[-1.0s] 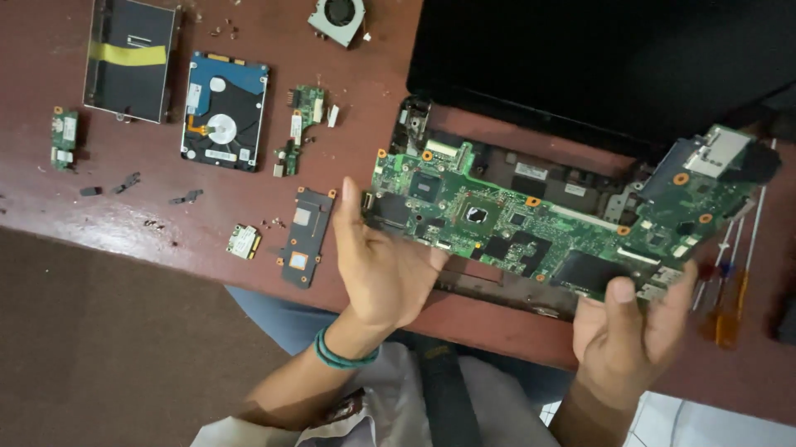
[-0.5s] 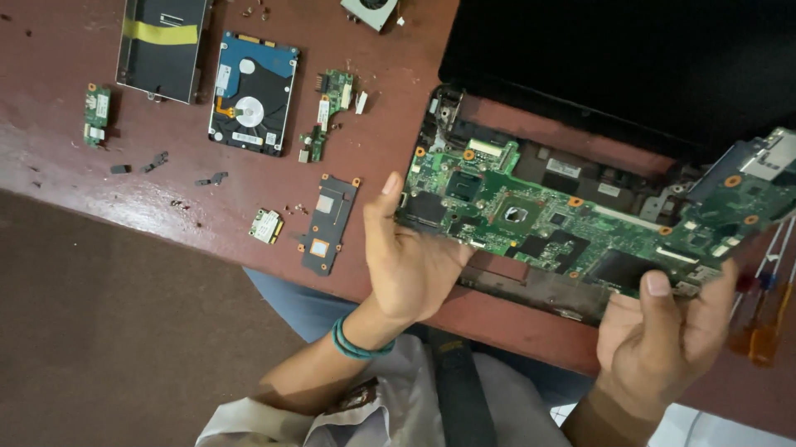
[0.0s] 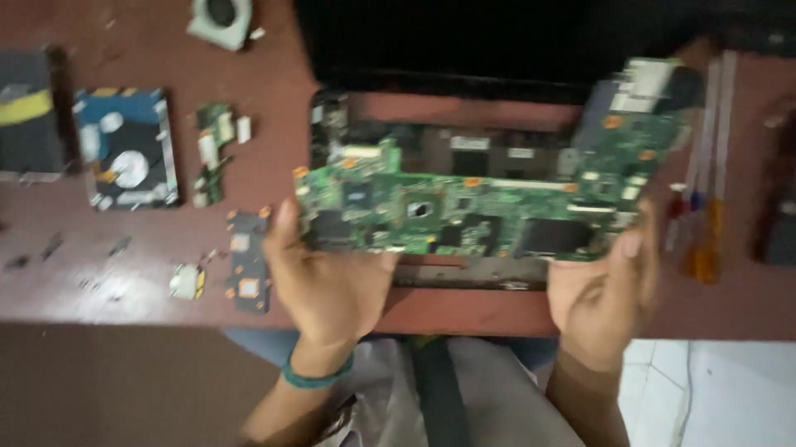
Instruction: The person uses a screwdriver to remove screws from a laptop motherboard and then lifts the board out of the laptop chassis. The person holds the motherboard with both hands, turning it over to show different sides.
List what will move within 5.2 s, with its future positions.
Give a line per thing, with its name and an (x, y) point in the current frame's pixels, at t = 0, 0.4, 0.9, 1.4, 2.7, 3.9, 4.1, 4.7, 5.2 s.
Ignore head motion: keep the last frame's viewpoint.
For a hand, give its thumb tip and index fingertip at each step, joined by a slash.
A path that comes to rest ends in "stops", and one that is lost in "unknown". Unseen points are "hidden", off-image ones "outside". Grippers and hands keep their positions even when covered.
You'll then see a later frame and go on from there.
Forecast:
green laptop motherboard: (491, 205) (482, 208) (528, 223) (532, 215) (523, 217) (584, 248) (592, 272) (479, 249) (460, 245)
left hand: (291, 203)/(350, 153) (299, 236)/(292, 204) (407, 236)/(388, 190) (372, 262)/(331, 197) (409, 245)/(342, 275) (346, 237)/(323, 196) (329, 224)/(344, 195) (291, 226)/(326, 209) (332, 217)/(339, 202)
right hand: (629, 243)/(633, 195) (607, 240)/(612, 183) (630, 223)/(675, 158) (626, 233)/(669, 174) (612, 245)/(625, 232) (671, 256)/(682, 269) (670, 304)/(684, 265) (560, 252)/(590, 198) (546, 241)/(581, 196)

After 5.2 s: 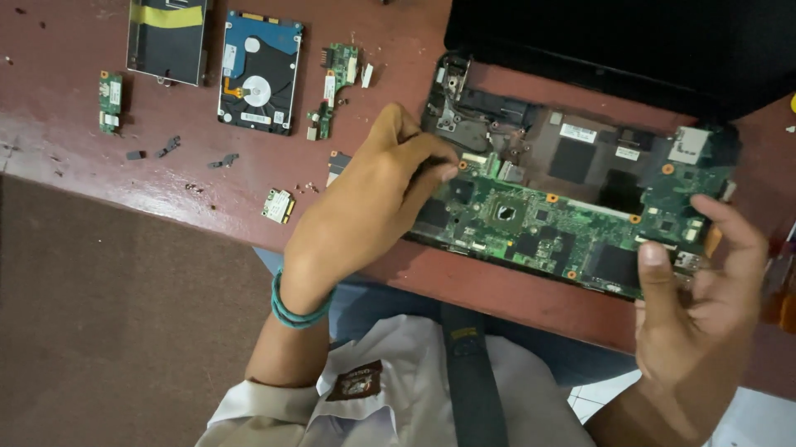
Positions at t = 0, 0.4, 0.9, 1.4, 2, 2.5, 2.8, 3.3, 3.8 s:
left hand: (449, 170)/(454, 159) (456, 166)/(454, 166) (468, 188)/(457, 156) (466, 186)/(455, 162) (483, 178)/(462, 161) (481, 180)/(458, 165) (481, 167)/(456, 175) (470, 177)/(460, 174) (472, 176)/(467, 170)
right hand: (651, 241)/(697, 205) (632, 248)/(683, 208) (638, 241)/(671, 205) (648, 239)/(667, 210) (662, 229)/(682, 205) (662, 236)/(669, 208) (667, 240)/(677, 208) (771, 195)/outside (793, 122)/(780, 116)

